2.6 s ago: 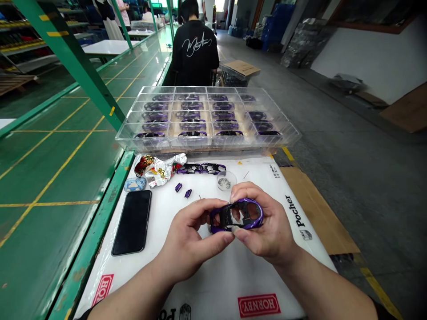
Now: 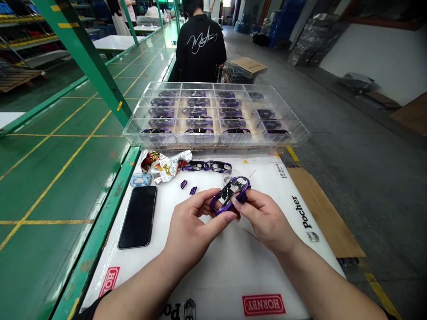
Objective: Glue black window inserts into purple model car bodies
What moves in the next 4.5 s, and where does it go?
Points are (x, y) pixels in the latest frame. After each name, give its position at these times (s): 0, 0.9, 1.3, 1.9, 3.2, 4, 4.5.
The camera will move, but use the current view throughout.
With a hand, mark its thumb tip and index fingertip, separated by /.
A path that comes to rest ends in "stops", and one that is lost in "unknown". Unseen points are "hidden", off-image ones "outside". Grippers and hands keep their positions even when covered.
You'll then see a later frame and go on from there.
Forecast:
left hand: (235, 213)/(225, 193) (233, 217)/(220, 194) (230, 215)/(219, 193) (229, 211)/(217, 190) (220, 209)/(215, 187) (218, 208)/(212, 186) (220, 211)/(218, 189)
right hand: (233, 200)/(230, 209) (233, 200)/(229, 205) (231, 201)/(229, 206) (232, 198)/(224, 205) (235, 205)/(229, 212) (235, 199)/(230, 209) (238, 193)/(237, 193)

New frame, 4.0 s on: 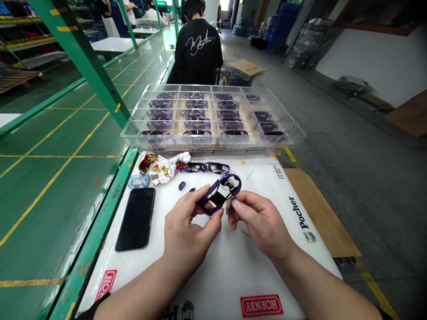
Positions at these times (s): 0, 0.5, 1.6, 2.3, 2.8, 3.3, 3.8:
purple model car body: (221, 193) (223, 196) (223, 197) (225, 196) (224, 198) (223, 198) (227, 201)
left hand: (216, 210)/(210, 187) (218, 213)/(216, 190) (231, 217)/(220, 196) (222, 210)/(215, 190) (220, 211)/(213, 190) (219, 211)/(213, 191) (222, 213)/(218, 194)
right hand: (232, 200)/(228, 210) (236, 194)/(235, 194) (233, 195)/(231, 196) (243, 194)/(241, 207) (245, 197)/(241, 210) (243, 199)/(240, 211) (250, 201)/(242, 212)

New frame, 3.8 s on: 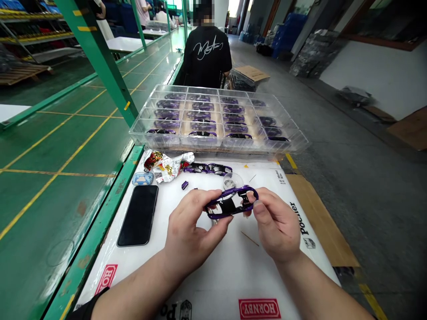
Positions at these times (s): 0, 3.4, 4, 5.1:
purple model car body: (232, 202) (220, 207) (225, 213) (230, 207)
right hand: (253, 203)/(245, 213) (218, 215)/(218, 195) (237, 201)/(235, 190) (233, 205)/(229, 199)

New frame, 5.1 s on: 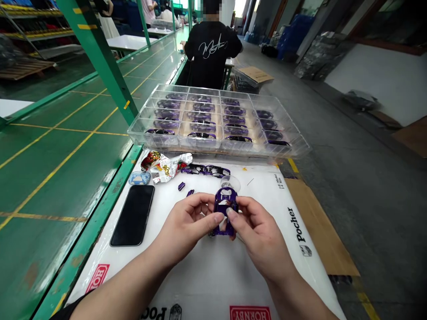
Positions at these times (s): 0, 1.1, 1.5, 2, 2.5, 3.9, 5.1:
purple model car body: (225, 212) (229, 219) (228, 220) (221, 217) (218, 220) (221, 215) (220, 215)
thin wooden toothpick: (250, 182) (250, 182) (250, 182) (250, 182) (250, 182) (251, 181) (238, 186)
left hand: (227, 216)/(223, 204) (223, 219)/(224, 219) (222, 221)/(224, 219) (220, 212)/(220, 206) (216, 208)/(218, 206) (225, 208)/(220, 211) (224, 208)/(220, 212)
right hand: (228, 210)/(225, 203) (235, 211)/(227, 205) (236, 210)/(227, 206) (231, 214)/(228, 207) (233, 215)/(227, 209) (253, 180)/(253, 181) (241, 185)/(241, 188)

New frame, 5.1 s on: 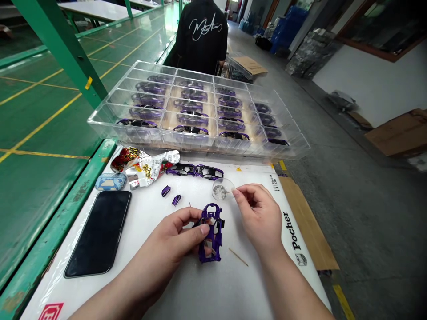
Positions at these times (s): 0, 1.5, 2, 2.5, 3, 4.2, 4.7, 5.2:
thin wooden toothpick: (232, 191) (239, 193) (228, 208) (226, 209) (226, 209) (234, 191) stops
left hand: (217, 225)/(211, 226) (217, 225)/(211, 219) (214, 223)/(207, 215) (215, 223)/(206, 215) (214, 223)/(207, 216) (213, 223)/(210, 217) stops
right hand: (235, 190)/(235, 194) (248, 189)/(250, 191) (236, 201)/(238, 202) (233, 203)/(236, 205) (232, 203)/(235, 206) (241, 190)/(242, 192) (243, 191)/(245, 192) (243, 192)/(247, 193)

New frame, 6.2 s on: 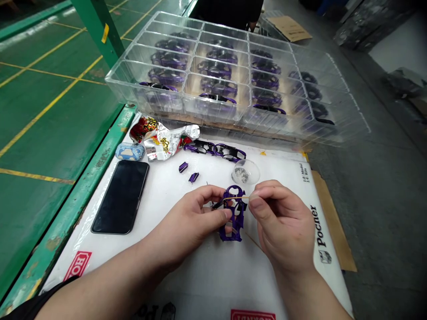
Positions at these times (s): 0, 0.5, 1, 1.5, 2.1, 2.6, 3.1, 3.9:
purple model car body: (232, 213) (232, 213) (232, 213) (232, 213) (235, 213) (237, 215) (237, 216) (239, 208)
thin wooden toothpick: (238, 197) (236, 198) (236, 198) (245, 195) (289, 170) (289, 169) (284, 171) (302, 174)
left hand: (242, 210)/(234, 202) (241, 210)/(233, 202) (240, 211)/(232, 201) (241, 210)/(234, 202) (241, 210)/(234, 198) (244, 212)/(235, 200) (246, 213)/(237, 199) (240, 213)/(232, 187)
right hand: (251, 198)/(253, 198) (248, 199)/(252, 197) (248, 197)/(252, 197) (258, 195)/(262, 194) (293, 168)/(288, 171) (292, 166)/(286, 169) (287, 166)/(289, 162) (282, 197)/(261, 194)

